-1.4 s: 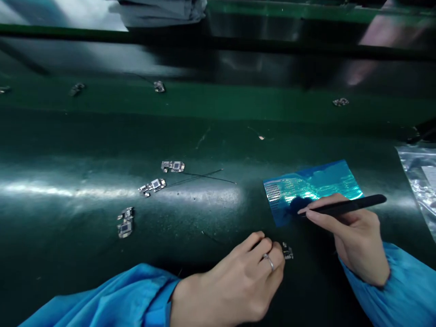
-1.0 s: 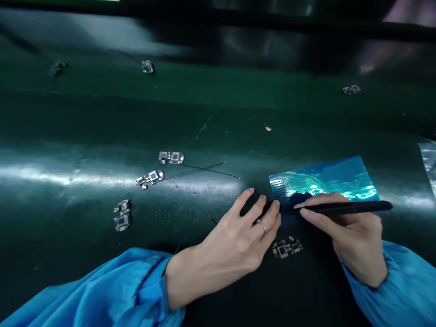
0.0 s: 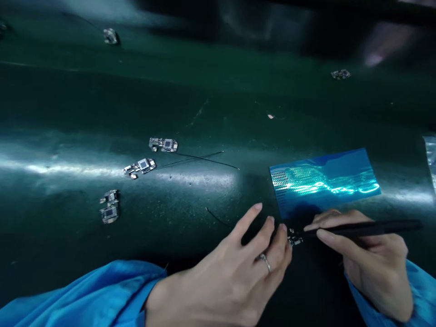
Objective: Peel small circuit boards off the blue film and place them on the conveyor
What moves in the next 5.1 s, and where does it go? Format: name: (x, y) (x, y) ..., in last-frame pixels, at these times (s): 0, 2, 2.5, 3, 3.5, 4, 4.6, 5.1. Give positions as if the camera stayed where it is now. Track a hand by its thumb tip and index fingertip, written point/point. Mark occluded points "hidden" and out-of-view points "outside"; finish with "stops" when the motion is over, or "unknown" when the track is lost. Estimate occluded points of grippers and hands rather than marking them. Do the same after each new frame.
black tweezers: (361, 229) hidden hidden (393, 206) (355, 184) (344, 186) (360, 218) (340, 245)
small circuit board: (292, 238) hidden (96, 26) stops
small circuit board: (340, 74) (340, 74) (296, 65) (289, 136) (278, 243) (278, 243) (285, 244) (280, 242)
left hand: (274, 270)/(293, 247) (252, 93)/(259, 96) (295, 74)/(288, 68) unknown

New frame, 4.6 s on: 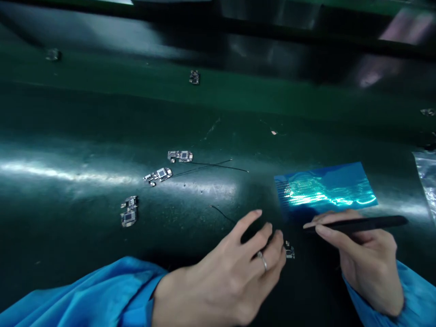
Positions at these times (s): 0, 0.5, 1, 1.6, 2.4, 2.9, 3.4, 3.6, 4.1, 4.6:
black tweezers: (356, 225) (339, 251) (339, 251) (340, 251) (338, 251) (377, 238) (385, 225) outside (343, 107) (352, 96)
small circuit board: (288, 251) (284, 249) (283, 249) (284, 249) (282, 248) (274, 174) (265, 100) (261, 66) stops
left hand: (272, 270)/(289, 250) (269, 279)/(287, 264) (268, 277)/(285, 263) (269, 278)/(284, 261) (268, 278)/(283, 263) (281, 235)/(298, 227) (266, 76)/(272, 72) (298, 119)/(305, 117) unknown
right hand: (317, 225)/(316, 223) (304, 252)/(302, 247) (301, 251)/(298, 248) (302, 251)/(299, 248) (303, 252)/(300, 249) (340, 233)/(338, 234) (352, 222)/(345, 222) (395, 168)/(379, 174) (343, 111)/(345, 106) (342, 100)/(343, 104)

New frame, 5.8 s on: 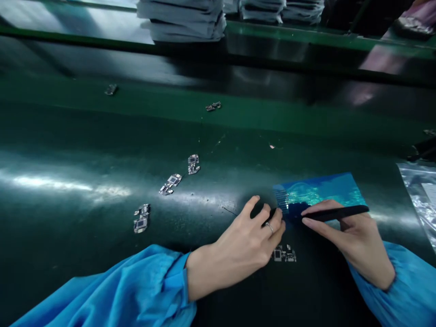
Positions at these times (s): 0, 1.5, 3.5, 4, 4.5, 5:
black tweezers: (332, 214) (333, 243) (371, 210) (358, 214) (343, 219) (324, 225)
small circuit board: (285, 254) (287, 255) (252, 112) stops
small circuit board: (193, 163) (193, 163) (193, 163) (198, 166) (218, 213) (252, 238)
left hand: (273, 236)/(285, 223) (270, 288)/(287, 268) (257, 209)/(270, 195) (204, 167)/(198, 166) (218, 204)/(227, 198) (247, 248)/(251, 238)
right hand: (305, 216)/(305, 215) (304, 252)/(302, 245) (348, 214)/(346, 213) unknown

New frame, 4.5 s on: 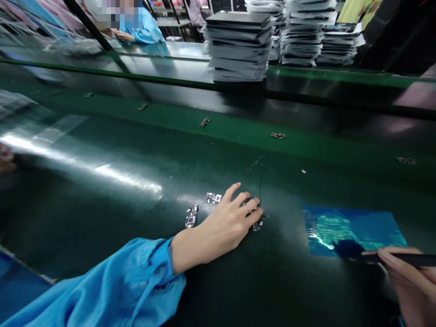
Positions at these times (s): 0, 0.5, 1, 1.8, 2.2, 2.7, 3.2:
black tweezers: (383, 258) (362, 259) (335, 251) (331, 249) stops
small circuit board: (258, 223) (287, 256) (281, 252) stops
left hand: (252, 216)/(258, 212) (276, 266)/(280, 257) (266, 277)/(283, 269) (271, 284)/(288, 272) stops

